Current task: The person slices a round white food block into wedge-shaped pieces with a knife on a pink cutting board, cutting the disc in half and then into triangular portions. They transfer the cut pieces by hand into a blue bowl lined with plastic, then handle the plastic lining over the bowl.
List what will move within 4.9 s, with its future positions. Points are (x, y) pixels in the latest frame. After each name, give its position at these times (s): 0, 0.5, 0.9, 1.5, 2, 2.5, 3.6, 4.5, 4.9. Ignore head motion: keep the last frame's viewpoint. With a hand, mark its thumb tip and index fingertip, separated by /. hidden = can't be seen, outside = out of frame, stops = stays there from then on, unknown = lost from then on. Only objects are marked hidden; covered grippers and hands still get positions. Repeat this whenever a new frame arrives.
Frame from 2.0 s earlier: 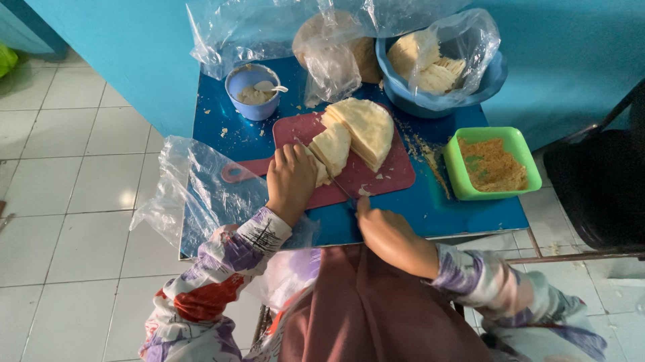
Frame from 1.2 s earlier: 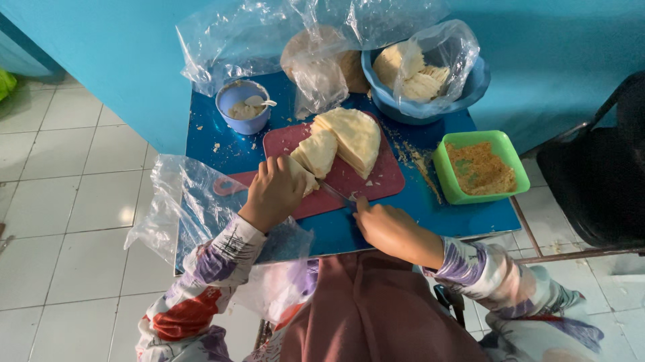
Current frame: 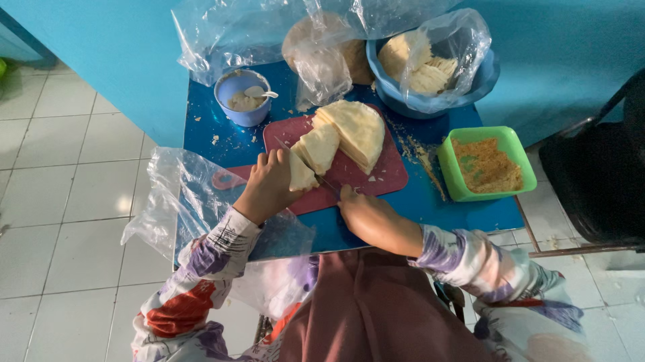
knife with purple handle: (326, 184) (345, 196) (366, 196) (331, 196) (348, 204) stops
white layered food wedge: (299, 174) (292, 175) (283, 181) (316, 146) (473, 58) (429, 70) (434, 65) (434, 65) hidden
white layered food wedge: (317, 149) (317, 149) (317, 149) (317, 149) (317, 149) hidden hidden (314, 158) (421, 72)
clear plastic liner bag: (439, 58) (439, 58) (439, 58) (439, 58) (439, 58) (436, 48) (428, 50) (415, 78) (446, 63)
left hand: (305, 191)/(286, 154) (303, 198)/(274, 158) (287, 192)/(276, 167) (319, 150)/(304, 113) (386, 130)/(412, 104) (411, 67)/(423, 53) (380, 86)/(379, 87) (325, 167)/(317, 134) (418, 61)/(430, 71)
right hand: (342, 205)/(350, 198) (375, 226)/(385, 218) (391, 212)/(413, 208) (351, 202)/(358, 171) (458, 90)/(491, 62) (423, 47)/(428, 48) (472, 31)/(479, 19) (450, 23)/(463, 32) (455, 17)/(464, 34)

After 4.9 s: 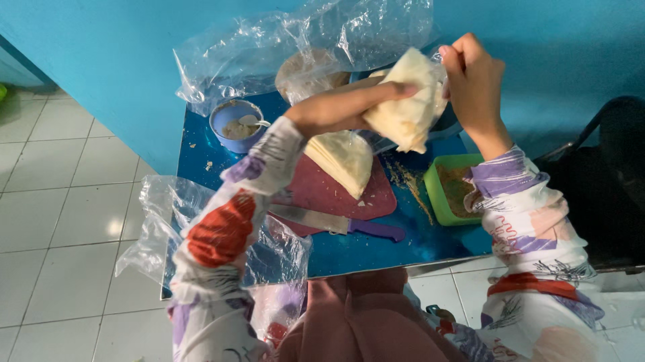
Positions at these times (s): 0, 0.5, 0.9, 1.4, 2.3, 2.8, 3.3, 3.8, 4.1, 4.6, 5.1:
knife with purple handle: (341, 224) (341, 224) (341, 224) (341, 224) (341, 224) (341, 224) (341, 224) (341, 224) (341, 224) (366, 234) (345, 186)
white layered food wedge: (408, 101) (418, 98) (419, 99) (427, 104) stops
white layered food wedge: (353, 170) (353, 170) (353, 170) (353, 170) (354, 169) (354, 170) (351, 170) (341, 169) (339, 170) (339, 164) (339, 164)
white layered food wedge: (326, 148) (326, 148) (326, 148) (326, 148) (333, 150) (333, 151) (329, 151) (307, 171) (307, 184) (306, 184) (314, 186)
clear plastic liner bag: (433, 90) (406, 87) (403, 100) (426, 103) stops
left hand: (407, 89)/(418, 98) (404, 99)/(420, 63) (422, 129)/(432, 94) (360, 96)/(372, 106) (321, 158)/(339, 135) (323, 161)/(341, 138) (335, 149)/(317, 156) (319, 163)/(313, 162) (309, 180)/(299, 191) (300, 156)/(310, 137) (309, 183)/(308, 161)
right hand: (441, 49)/(450, 64) (443, 80)/(443, 61) (437, 81)/(439, 66) (458, 109)/(475, 89) (350, 186)/(362, 152) (350, 188)/(359, 160) (352, 196)/(357, 164) (349, 192)/(342, 166) (363, 208)/(362, 188) (400, 254)/(400, 234) (374, 235)/(362, 197)

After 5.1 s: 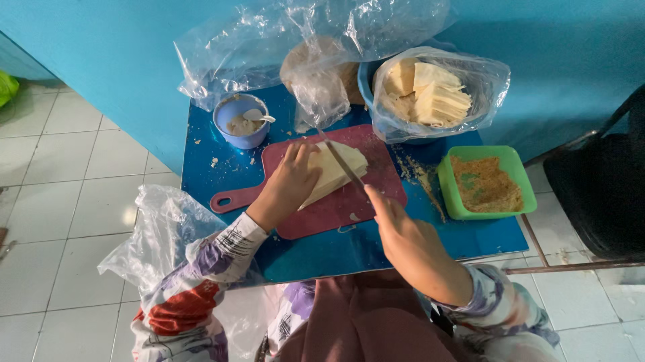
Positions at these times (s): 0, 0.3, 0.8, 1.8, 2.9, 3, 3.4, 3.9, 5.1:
knife with purple handle: (354, 178) (340, 187) (339, 194) (338, 189) (331, 167) (329, 162) (330, 155) (334, 151) (332, 148)
left hand: (317, 173)/(316, 151) (317, 178)/(317, 159) (314, 179)/(312, 164) (320, 171)/(304, 144) (327, 168)/(312, 152) (328, 167)/(312, 151) (330, 168)/(317, 153) (335, 159)/(320, 145) (330, 155)/(321, 147)
right hand: (383, 225)/(371, 188) (372, 239)/(354, 194) (362, 241)/(345, 200) (362, 232)/(343, 191) (362, 214)/(344, 175) (357, 198)/(339, 166) (352, 183)/(340, 158) (363, 187)/(346, 153) (354, 173)/(339, 148)

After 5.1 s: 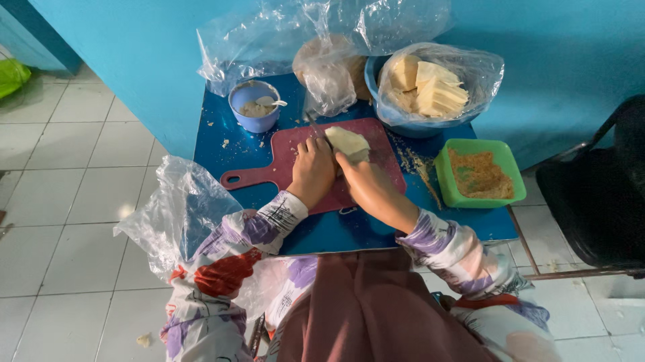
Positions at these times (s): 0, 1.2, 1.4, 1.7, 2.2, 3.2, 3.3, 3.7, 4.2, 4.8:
knife with purple handle: (333, 152) (328, 148) (338, 169) (344, 185) (326, 154) (391, 208) (403, 176) (381, 141) (339, 188) (378, 133)
white layered food wedge: hidden hidden (333, 165) (332, 165) (326, 162) (311, 170) (310, 172) (306, 178) stops
left hand: (330, 159)/(322, 152) (332, 159)/(320, 153) (331, 157)/(319, 152) (330, 160)/(320, 157) (329, 159)/(315, 156) (316, 172)/(312, 147) (314, 171)/(298, 143) (310, 171)/(311, 161) (312, 174)/(311, 162) (306, 175)/(293, 159)
right hand: (353, 178)/(339, 152) (356, 190)/(343, 160) (364, 210)/(351, 175) (374, 228)/(358, 191) (345, 187)/(337, 162) (430, 242)/(405, 207) (437, 223)/(417, 185) (399, 183)/(384, 146) (366, 227)/(349, 193) (402, 181)/(394, 151)

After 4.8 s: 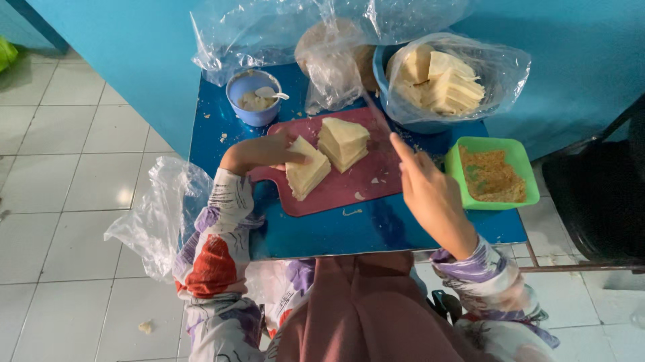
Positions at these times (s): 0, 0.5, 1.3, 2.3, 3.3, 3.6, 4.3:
knife with purple handle: (383, 123) (396, 148) stops
white layered food wedge: (345, 142) (337, 142) (340, 144) (429, 120) (451, 97) stops
left hand: (306, 162)/(293, 145) (322, 187)/(309, 130) (331, 158)/(322, 153) (314, 162)/(317, 128) (317, 183)/(310, 137) (318, 189)/(313, 133) (314, 180)/(312, 133)
right hand: (404, 170)/(397, 139) (349, 179)/(343, 140) (342, 169)/(338, 123) (424, 147)/(423, 99) (356, 137)/(357, 122) (330, 174)/(323, 145) (318, 170)/(312, 158)

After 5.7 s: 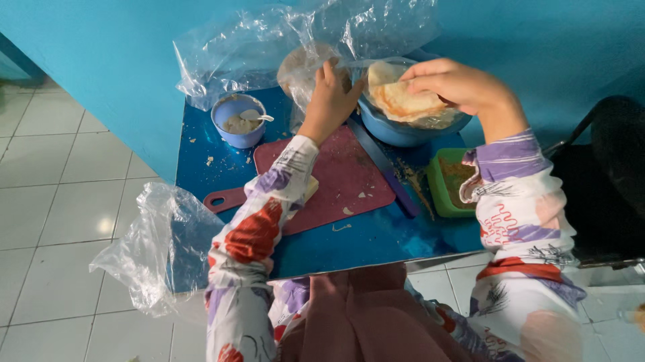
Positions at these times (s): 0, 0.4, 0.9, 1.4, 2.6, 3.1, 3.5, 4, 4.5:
clear plastic liner bag: (413, 99) (417, 89) (417, 84) (421, 97) stops
empty clear plastic bag: (159, 246) (159, 246) (159, 246) (159, 246) (174, 201) (360, 25) (472, 21) (383, 58) (374, 76)
large clear plastic bag: (304, 44) (304, 44) (304, 44) (304, 44) (304, 44) (304, 44) (304, 44) (277, 64) (276, 32)
left hand: (365, 78)/(338, 54) (374, 60)/(373, 61) (384, 68)/(381, 65) (137, 62)/(151, 32) (200, 284)/outside (355, 61)/(348, 28) (351, 81)/(361, 48) (283, 108)/(286, 84) (228, 27)/(230, 9)
right hand: (410, 87)/(399, 84) (390, 73)/(389, 70) (377, 98)/(383, 80) (280, 292)/(258, 273) (215, 220)/(208, 213) (388, 32)/(372, 5) (471, 28)/outside (379, 60)/(381, 50) (379, 64)/(384, 68)

